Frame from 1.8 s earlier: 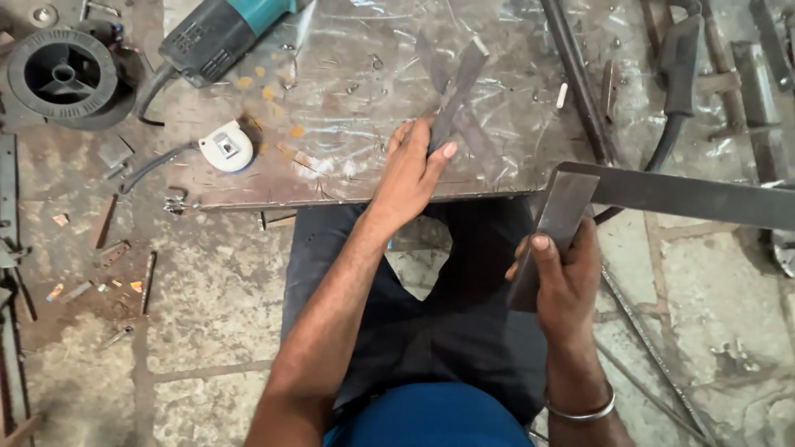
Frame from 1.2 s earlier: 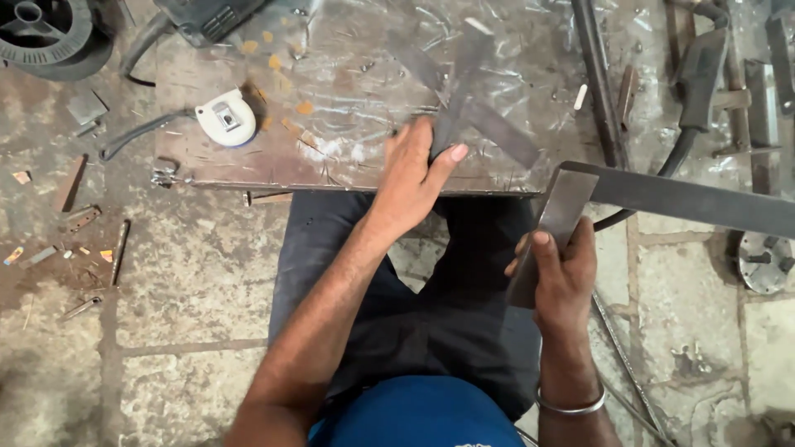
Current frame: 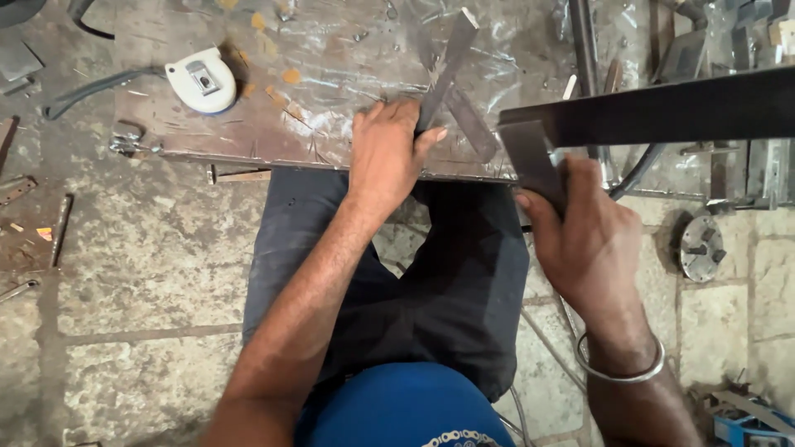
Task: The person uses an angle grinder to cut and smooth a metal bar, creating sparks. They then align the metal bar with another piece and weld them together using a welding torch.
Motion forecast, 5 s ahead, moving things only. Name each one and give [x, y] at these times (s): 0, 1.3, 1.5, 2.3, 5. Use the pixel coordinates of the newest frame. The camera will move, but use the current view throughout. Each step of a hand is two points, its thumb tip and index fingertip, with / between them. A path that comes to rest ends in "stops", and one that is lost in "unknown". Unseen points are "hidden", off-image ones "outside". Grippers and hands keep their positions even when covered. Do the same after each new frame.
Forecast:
cross-shaped flat metal bar piece: [442, 82] [456, 57] [508, 71] [553, 124] [425, 117]
L-shaped steel try square: [527, 137] [564, 186] [570, 189] [628, 205] hidden
left hand: [443, 132]/[419, 113] [462, 131]/[438, 131] [505, 158]/[489, 149] [562, 224]/[559, 186] [386, 128]/[375, 107]
right hand: [520, 196]/[563, 162] [524, 227]/[531, 217] [511, 236]/[516, 212] [524, 259]/[536, 226] unknown

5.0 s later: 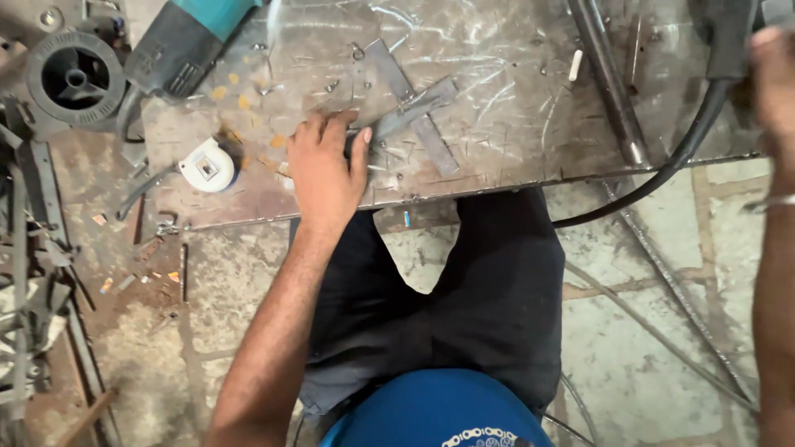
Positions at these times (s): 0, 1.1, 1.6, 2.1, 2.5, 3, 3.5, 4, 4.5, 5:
cross-shaped flat metal bar piece: [412, 108] [401, 131] [386, 126] stops
black welding torch: [732, 25] [630, 160] [509, 195] [485, 202] [482, 202] [484, 201] [482, 201] [482, 201] [491, 200] [484, 202]
left hand: [365, 133]/[350, 113] [463, 204]/[434, 155] [566, 308]/[525, 221] [544, 293]/[500, 222] [541, 293]/[499, 219] [544, 295]/[500, 215] [540, 291]/[492, 219] [541, 291]/[495, 220] [547, 291]/[508, 215] [544, 293]/[497, 222]

